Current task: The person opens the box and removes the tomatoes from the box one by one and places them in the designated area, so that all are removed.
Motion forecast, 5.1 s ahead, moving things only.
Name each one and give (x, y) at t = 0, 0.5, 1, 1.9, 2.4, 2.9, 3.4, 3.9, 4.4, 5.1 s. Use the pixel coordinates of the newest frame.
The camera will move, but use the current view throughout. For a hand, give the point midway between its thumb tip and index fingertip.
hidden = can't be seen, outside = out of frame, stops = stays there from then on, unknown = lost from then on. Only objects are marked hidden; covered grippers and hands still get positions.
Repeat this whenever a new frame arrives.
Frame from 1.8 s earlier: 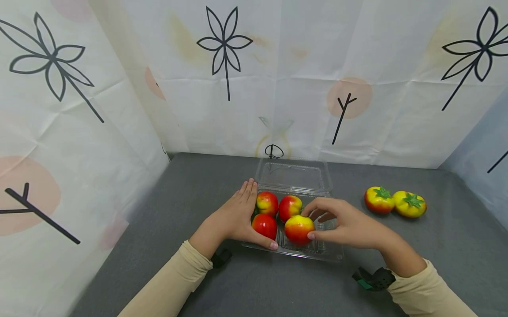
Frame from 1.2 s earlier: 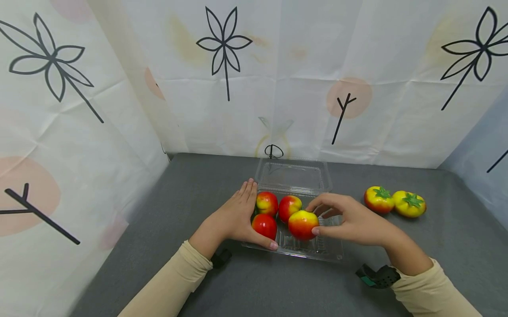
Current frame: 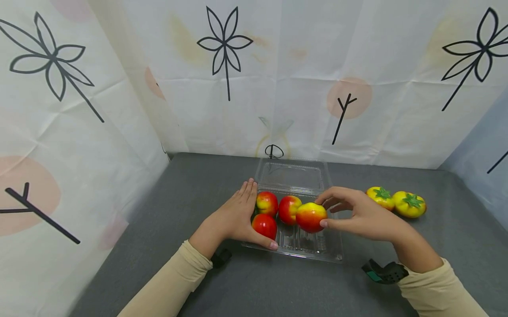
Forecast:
red and yellow tomato: (311, 217) (318, 211) (321, 208) (322, 208) (322, 207) (327, 204) (336, 197) (345, 191) (352, 188) (354, 188)
right hand: (318, 216) (325, 210) (329, 207) (330, 207) (331, 206) (336, 202) (344, 196) (355, 190) (362, 186) (362, 187)

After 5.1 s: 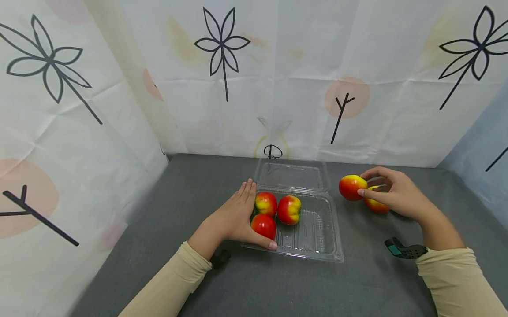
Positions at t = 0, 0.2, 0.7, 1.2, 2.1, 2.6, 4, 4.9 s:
right hand: (361, 186) (360, 187) (359, 188) (357, 188) (356, 191) (355, 191) (355, 194) (356, 196)

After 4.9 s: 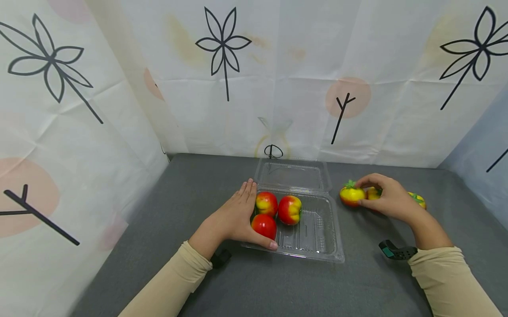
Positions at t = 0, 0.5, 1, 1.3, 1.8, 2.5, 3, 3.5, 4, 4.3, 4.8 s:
red and yellow tomato: (290, 210) (290, 210) (290, 210) (290, 210) (290, 210) (290, 210) (290, 210) (290, 210) (290, 211) (291, 214) (291, 223)
right hand: (357, 196) (356, 193) (353, 191) (349, 190) (334, 191) (309, 208) (299, 213) (293, 213) (293, 216) (292, 218) (292, 223)

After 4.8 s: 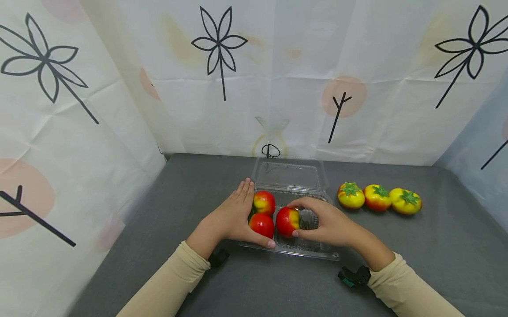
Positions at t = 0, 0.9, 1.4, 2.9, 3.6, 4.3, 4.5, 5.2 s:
red and yellow tomato: (288, 222) (290, 220) (293, 215) (320, 197) (361, 201) (411, 203) (415, 207) (421, 220)
right hand: (289, 222) (291, 219) (295, 215) (325, 196) (366, 201) (413, 200) (417, 204) (425, 215)

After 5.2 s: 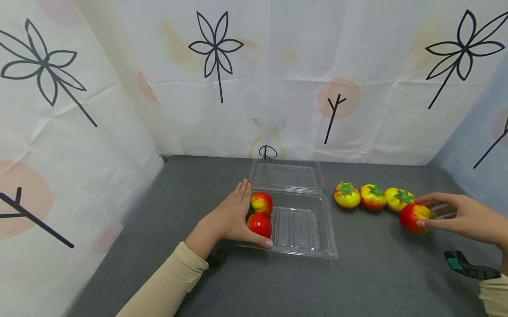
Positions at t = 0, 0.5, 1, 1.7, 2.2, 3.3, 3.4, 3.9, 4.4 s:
right hand: (419, 213) (418, 218) (416, 219) (415, 217) (418, 217) (418, 215) (418, 213) (400, 200) (372, 201)

